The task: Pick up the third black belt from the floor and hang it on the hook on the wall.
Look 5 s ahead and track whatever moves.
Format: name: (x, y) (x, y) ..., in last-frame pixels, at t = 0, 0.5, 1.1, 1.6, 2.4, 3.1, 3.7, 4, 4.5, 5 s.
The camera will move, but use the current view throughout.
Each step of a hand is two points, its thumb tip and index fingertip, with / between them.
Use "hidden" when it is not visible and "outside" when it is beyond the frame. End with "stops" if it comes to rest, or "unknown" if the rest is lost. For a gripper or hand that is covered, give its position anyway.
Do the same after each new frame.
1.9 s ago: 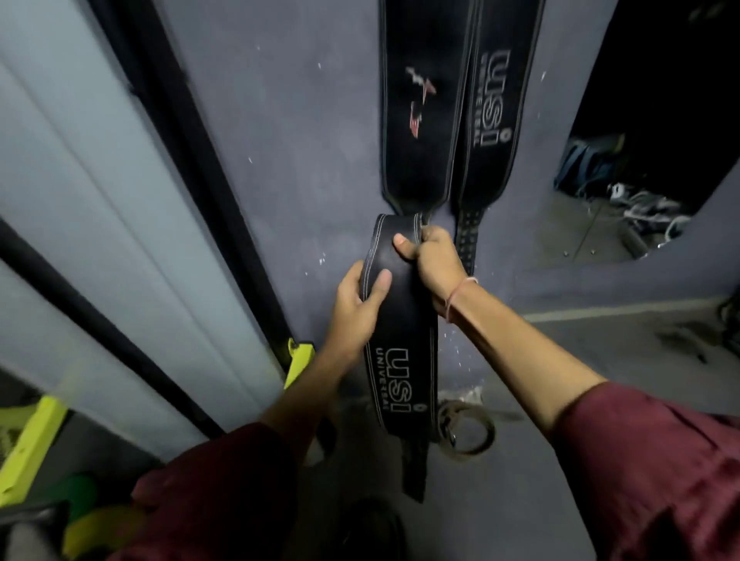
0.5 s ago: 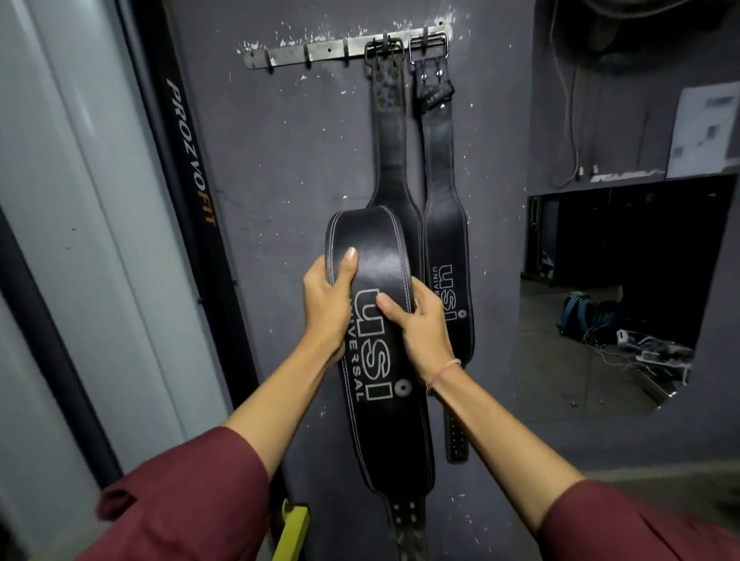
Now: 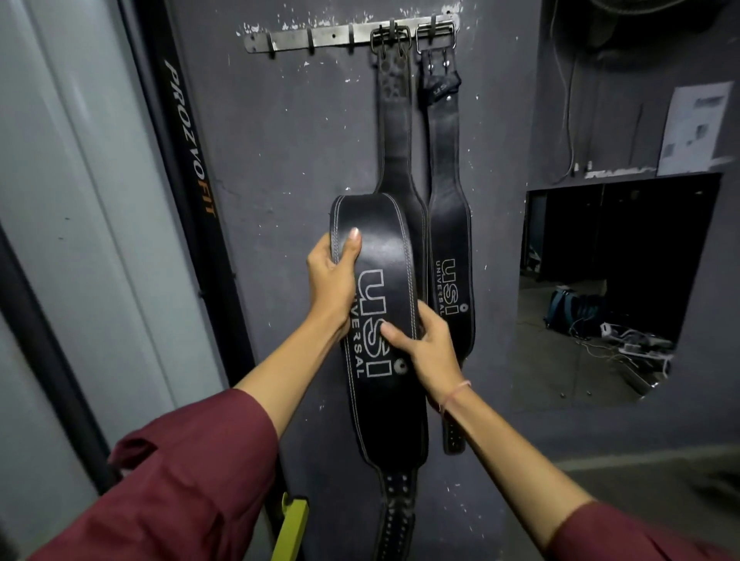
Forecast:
black leather USI weightlifting belt: (379, 295) (364, 276) (361, 251) (373, 247) (378, 326) (412, 404) (396, 470) (373, 473) (378, 452) (406, 471)
left hand: (359, 228)/(364, 234) (339, 207)/(342, 214) (358, 252)/(343, 244) (362, 307)/(367, 304) (359, 249)/(349, 225) (348, 244)/(375, 268) (352, 254)/(363, 252) (357, 256)/(363, 242) (371, 258)/(374, 242) (383, 343)/(381, 333)
right hand: (381, 330)/(387, 303) (376, 363)/(381, 336) (363, 252)/(370, 233) (377, 234)/(383, 225) (379, 387)/(392, 356) (395, 354)/(402, 328) (385, 337)/(377, 329) (378, 338)/(371, 319) (382, 252)/(378, 242) (400, 260)/(394, 252)

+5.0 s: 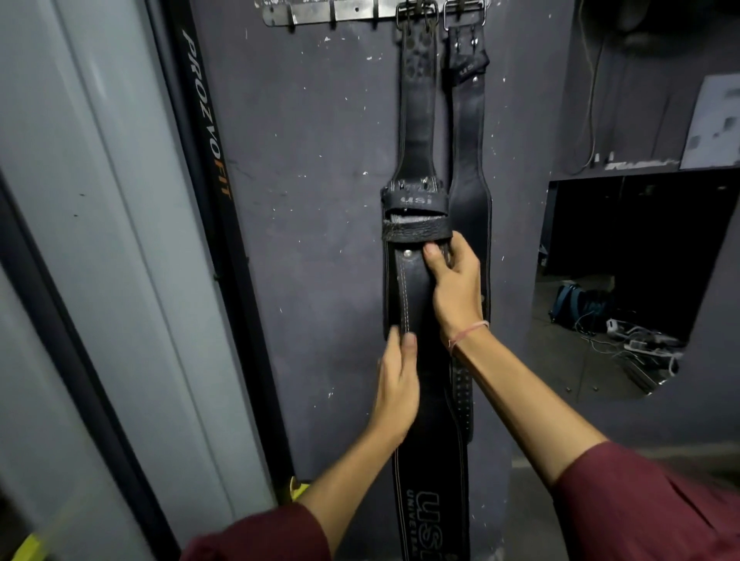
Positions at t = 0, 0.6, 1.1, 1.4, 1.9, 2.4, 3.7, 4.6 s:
black leather USI weightlifting belt: (430, 463) (413, 456) (406, 446) (412, 456) (396, 460) (379, 458) (364, 232) (389, 269)
left hand: (408, 333)/(403, 322) (381, 193)/(404, 210) (373, 197)/(377, 212) (372, 203)/(369, 214) (348, 228)/(355, 221) (327, 231)/(347, 248) (354, 9)/(358, 16) (385, 229)/(382, 218)
right hand: (428, 247)/(423, 239) (406, 280)/(408, 252) (397, 338)/(410, 299) (435, 222)/(423, 202) (405, 219)/(391, 212) (396, 230)/(382, 247) (405, 7)/(402, 14) (398, 239)/(408, 223)

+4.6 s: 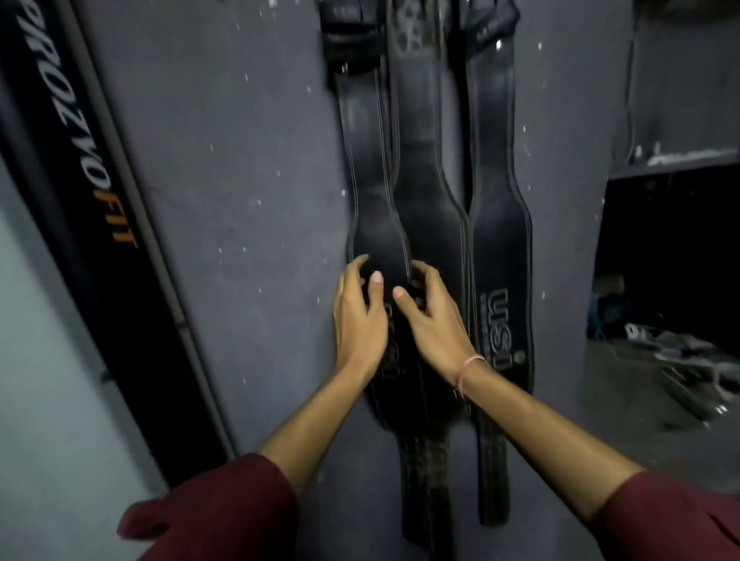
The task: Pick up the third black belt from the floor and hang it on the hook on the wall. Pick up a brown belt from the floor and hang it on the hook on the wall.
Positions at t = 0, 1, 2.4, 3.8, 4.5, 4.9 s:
brown leather weightlifting belt: hidden outside outside outside (471, 560) outside
left hand: (374, 274)/(370, 255) outside outside (466, 438)/(472, 447) (396, 325)/(413, 323) (496, 486)/(485, 439)
right hand: (396, 289)/(409, 260) outside outside (517, 506)/(520, 469) outside (527, 411)/(510, 383)

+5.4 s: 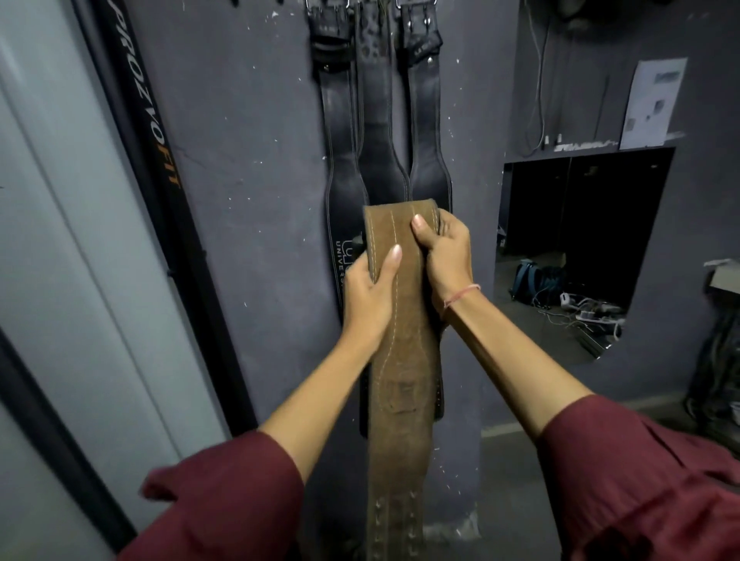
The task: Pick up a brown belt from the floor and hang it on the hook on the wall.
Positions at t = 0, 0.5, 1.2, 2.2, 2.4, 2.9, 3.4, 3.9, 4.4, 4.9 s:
brown leather weightlifting belt: (402, 324) (386, 312) (411, 321) (401, 390) (393, 380) (406, 378) (422, 381) (418, 406) (414, 412) (386, 385)
left hand: (399, 253)/(403, 247) (373, 220)/(384, 242) (411, 372)/(413, 384) (380, 262)/(397, 273) (375, 258)/(386, 255) (385, 254)/(394, 248) (433, 456)/(420, 426) (345, 206)/(387, 234) (363, 225)/(380, 239) (334, 219)/(361, 232)
right hand: (415, 218)/(409, 220) (388, 412)/(383, 397) (407, 253)/(414, 242) (405, 293)/(405, 278) (404, 379)/(404, 357) (413, 240)/(399, 244) (428, 240)/(419, 240) (423, 308)/(418, 291) (457, 274)/(445, 232) (418, 224)/(395, 242)

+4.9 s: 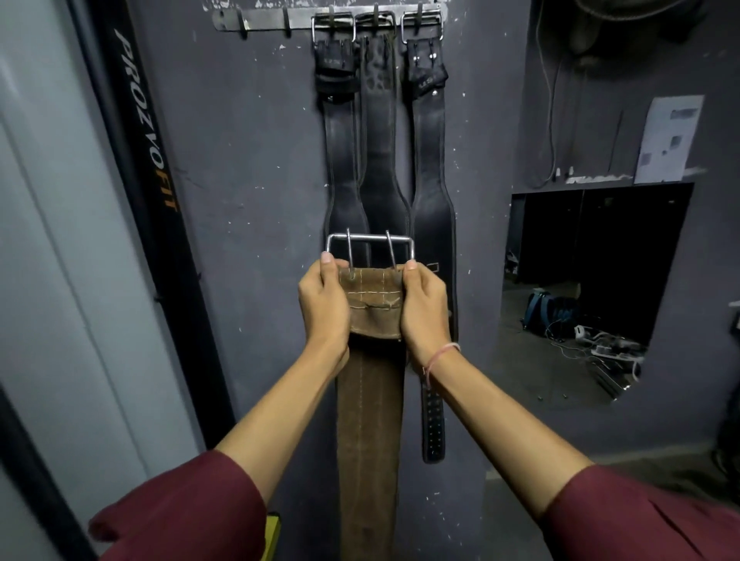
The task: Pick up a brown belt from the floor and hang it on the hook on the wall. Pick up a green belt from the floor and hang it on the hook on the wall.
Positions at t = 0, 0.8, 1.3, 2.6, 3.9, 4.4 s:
brown leather weightlifting belt: (370, 440) (293, 218) (316, 169) (297, 226) stops
left hand: (324, 253)/(351, 269) (249, 87)/(271, 116) (256, 1)/(272, 29) (293, 386)/(300, 384) outside outside
right hand: (412, 262)/(388, 280) (328, 90)/(313, 112) (330, 10)/(324, 19) (316, 379)/(318, 373) outside outside

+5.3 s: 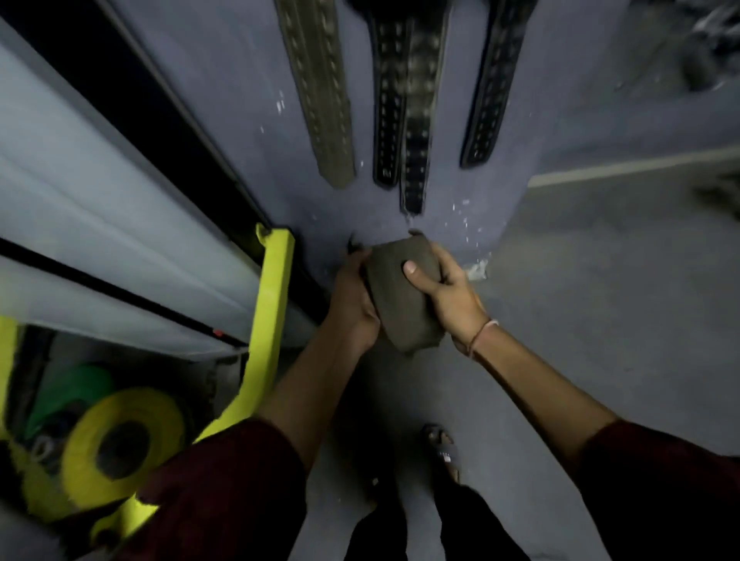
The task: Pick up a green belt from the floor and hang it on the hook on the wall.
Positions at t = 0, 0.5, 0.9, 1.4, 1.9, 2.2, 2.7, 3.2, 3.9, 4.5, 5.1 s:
left hand: (377, 260)/(404, 265) outside unknown
right hand: (406, 270)/(405, 249) outside outside outside unknown

